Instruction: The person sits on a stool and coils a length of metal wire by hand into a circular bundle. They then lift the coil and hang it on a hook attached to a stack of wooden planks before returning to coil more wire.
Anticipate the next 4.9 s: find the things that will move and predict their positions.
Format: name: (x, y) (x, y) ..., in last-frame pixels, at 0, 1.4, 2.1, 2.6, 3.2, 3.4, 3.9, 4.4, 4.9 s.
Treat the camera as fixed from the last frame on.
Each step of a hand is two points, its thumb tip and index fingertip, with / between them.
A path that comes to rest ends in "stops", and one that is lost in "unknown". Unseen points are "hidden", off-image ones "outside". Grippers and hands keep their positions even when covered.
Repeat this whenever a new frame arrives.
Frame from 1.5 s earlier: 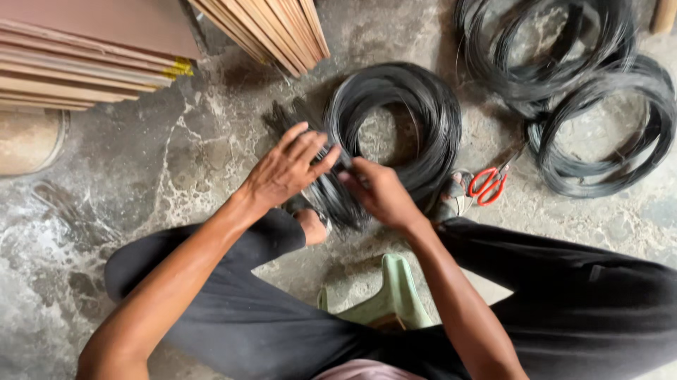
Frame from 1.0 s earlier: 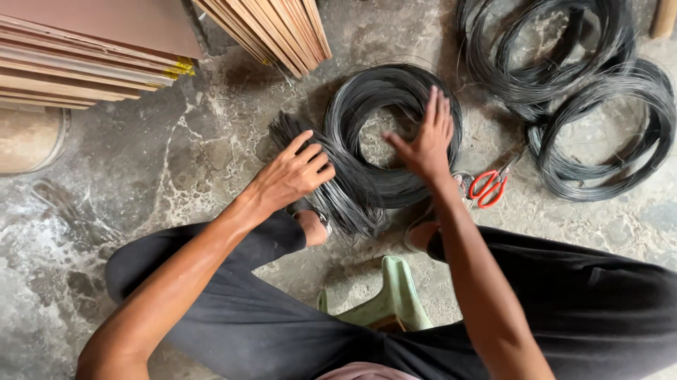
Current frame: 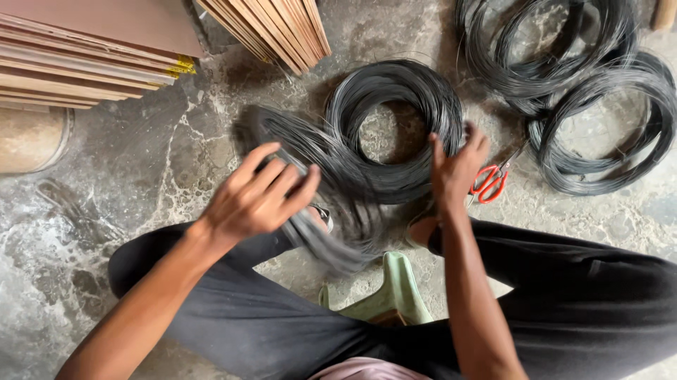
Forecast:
loose bundle of dark wire loops: (312, 190) (188, 200) (197, 189) (251, 198) (248, 203) (254, 204) (259, 218) (274, 200) (290, 200)
left hand: (305, 176)/(314, 171) (54, 133)/(61, 115) (153, 128)/(134, 125) (215, 138)/(262, 166) (222, 162)/(230, 176) (226, 163)/(265, 176) (231, 181)/(239, 192) (283, 201)/(306, 200) (295, 194)/(315, 185)
right hand: (435, 134)/(467, 122) (478, 99)/(475, 97) (460, 99)/(442, 84) (310, 219)/(294, 179) (369, 163)/(373, 142) (338, 198)/(331, 176) (387, 134)/(461, 105) (372, 136)/(361, 132) (303, 219)/(299, 204)

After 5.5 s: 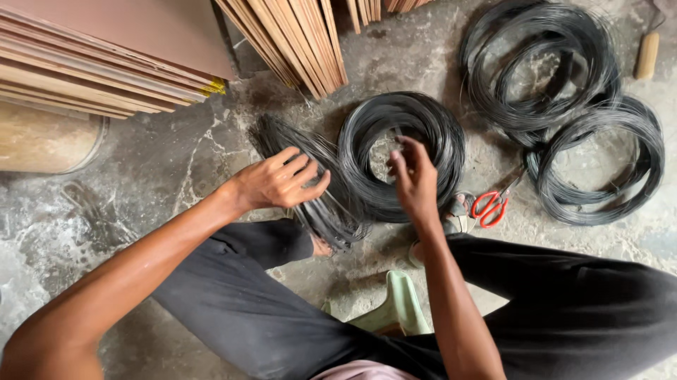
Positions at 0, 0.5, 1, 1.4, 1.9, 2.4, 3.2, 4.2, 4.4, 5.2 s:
loose bundle of dark wire loops: (309, 182) (304, 208) (307, 205) (278, 199) (276, 214) (304, 198) (299, 224) (294, 257) (281, 260) (282, 221)
left hand: (319, 176)/(324, 176) (327, 195)/(329, 184) (319, 193)/(319, 193) (283, 192)/(286, 193) (280, 202)/(287, 203) (320, 193)/(340, 180) (303, 213)/(309, 217) (293, 264)/(307, 261) (275, 263)/(288, 263) (274, 214)/(283, 214)
right hand: (394, 152)/(398, 136) (357, 192)/(352, 186) (418, 173)/(450, 164) (439, 171)/(461, 168) (421, 150)/(420, 146) (354, 201)/(339, 187) (443, 174)/(446, 175) (373, 183)/(377, 149) (417, 170)/(454, 180) (471, 136)/(485, 133)

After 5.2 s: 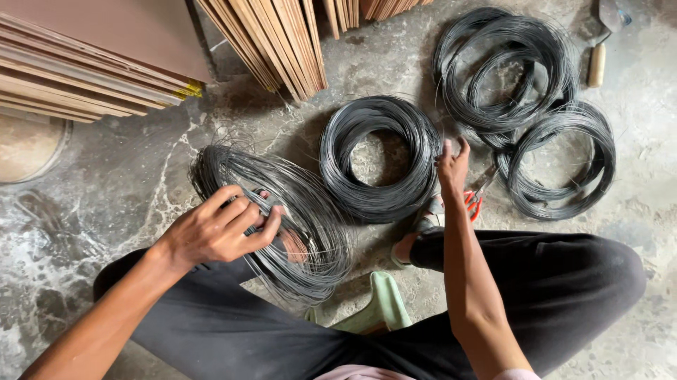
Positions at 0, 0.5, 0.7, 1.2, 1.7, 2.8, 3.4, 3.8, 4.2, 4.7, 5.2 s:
loose bundle of dark wire loops: (273, 222) (268, 225) (263, 224) (274, 218) (296, 195) (315, 187) (322, 193) (311, 187) (310, 192) (256, 212) (260, 208)
left hand: (264, 215)/(273, 214) (253, 223)/(265, 220) (252, 225)/(262, 222) (265, 208)/(273, 207) (289, 182)/(296, 179) (338, 179)/(339, 161) (349, 190)/(356, 169) (342, 188)/(351, 167) (311, 195)/(313, 177) (247, 207)/(262, 202) (251, 202)/(260, 196)
right hand: (449, 139)/(461, 136) (417, 156)/(425, 153) (398, 166)/(423, 171) (412, 140)/(404, 143) (348, 191)/(347, 193) (308, 244)/(314, 239) (378, 208)/(361, 179) (424, 186)/(375, 192) (375, 173)/(378, 172) (426, 159)/(434, 160) (441, 153)/(430, 151)

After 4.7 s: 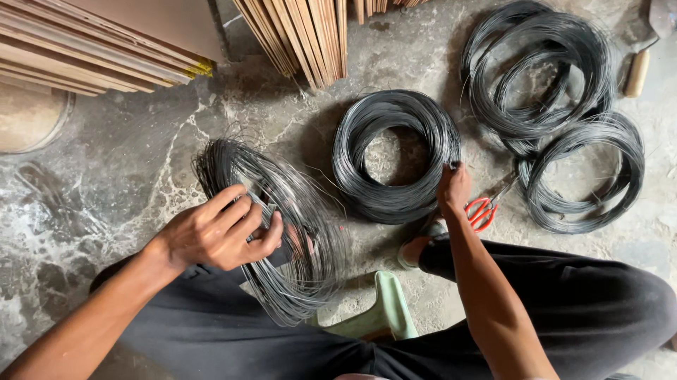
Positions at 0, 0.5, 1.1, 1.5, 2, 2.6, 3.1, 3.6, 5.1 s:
loose bundle of dark wire loops: (272, 230) (275, 223) (283, 219) (279, 214) (265, 224) (305, 207) (323, 197) (310, 198) (301, 212)
left hand: (262, 224)/(279, 219) (266, 216)/(276, 210) (279, 212)/(286, 203) (268, 208)/(277, 202) (255, 207)/(259, 209) (315, 194)/(330, 186) (330, 192)/(328, 184) (320, 202)/(318, 201) (310, 196)/(326, 192)
right hand: (445, 164)/(453, 165) (462, 159)/(451, 156) (456, 171)/(456, 168) (450, 176)/(452, 180) (418, 163)/(422, 164) (354, 218)/(346, 205) (430, 169)/(439, 164) (382, 174)/(376, 157) (336, 234)/(327, 225)

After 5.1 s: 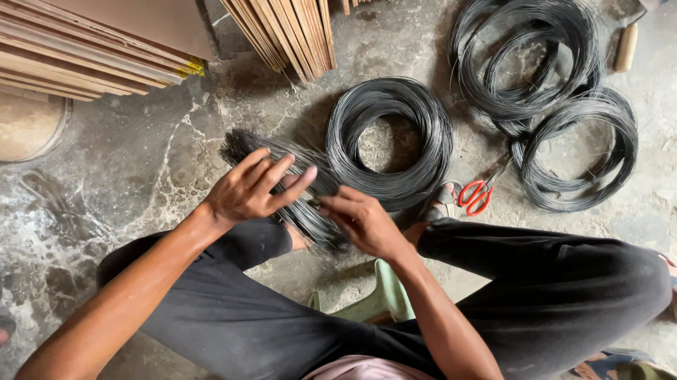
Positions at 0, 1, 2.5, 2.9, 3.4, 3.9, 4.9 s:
loose bundle of dark wire loops: (288, 192) (272, 215) (294, 190) (295, 175) (307, 173) (288, 200) (298, 191)
left hand: (294, 175)/(308, 170) (264, 206)/(270, 201) (309, 169)/(299, 169) (305, 144)/(308, 144) (332, 171)/(306, 166) (299, 199)/(266, 186) (304, 184)/(288, 174)
right hand: (324, 214)/(315, 205) (399, 173)/(409, 177) (357, 236)/(326, 206) (308, 229)/(318, 221) (310, 227)/(323, 223) (416, 161)/(451, 160) (371, 162)/(371, 166)

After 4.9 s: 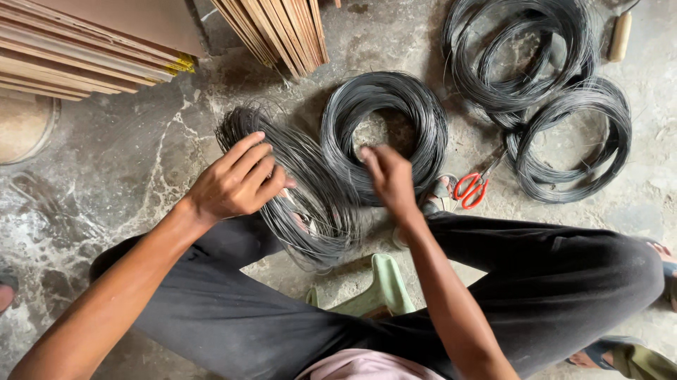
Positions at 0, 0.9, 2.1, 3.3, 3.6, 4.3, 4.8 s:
loose bundle of dark wire loops: (288, 188) (260, 204) (282, 177) (275, 181) (271, 182) (279, 175) (279, 188)
left hand: (293, 181)/(277, 170) (264, 216)/(244, 197) (288, 168)/(294, 155) (272, 170)/(269, 168) (270, 174)/(271, 174) (277, 166)/(269, 167) (280, 175)/(280, 173)
right hand: (363, 156)/(363, 161) (357, 172)/(357, 198) (354, 183)/(348, 154) (402, 164)/(432, 170) (415, 140)/(421, 129) (372, 156)/(377, 152) (388, 158)/(387, 131)

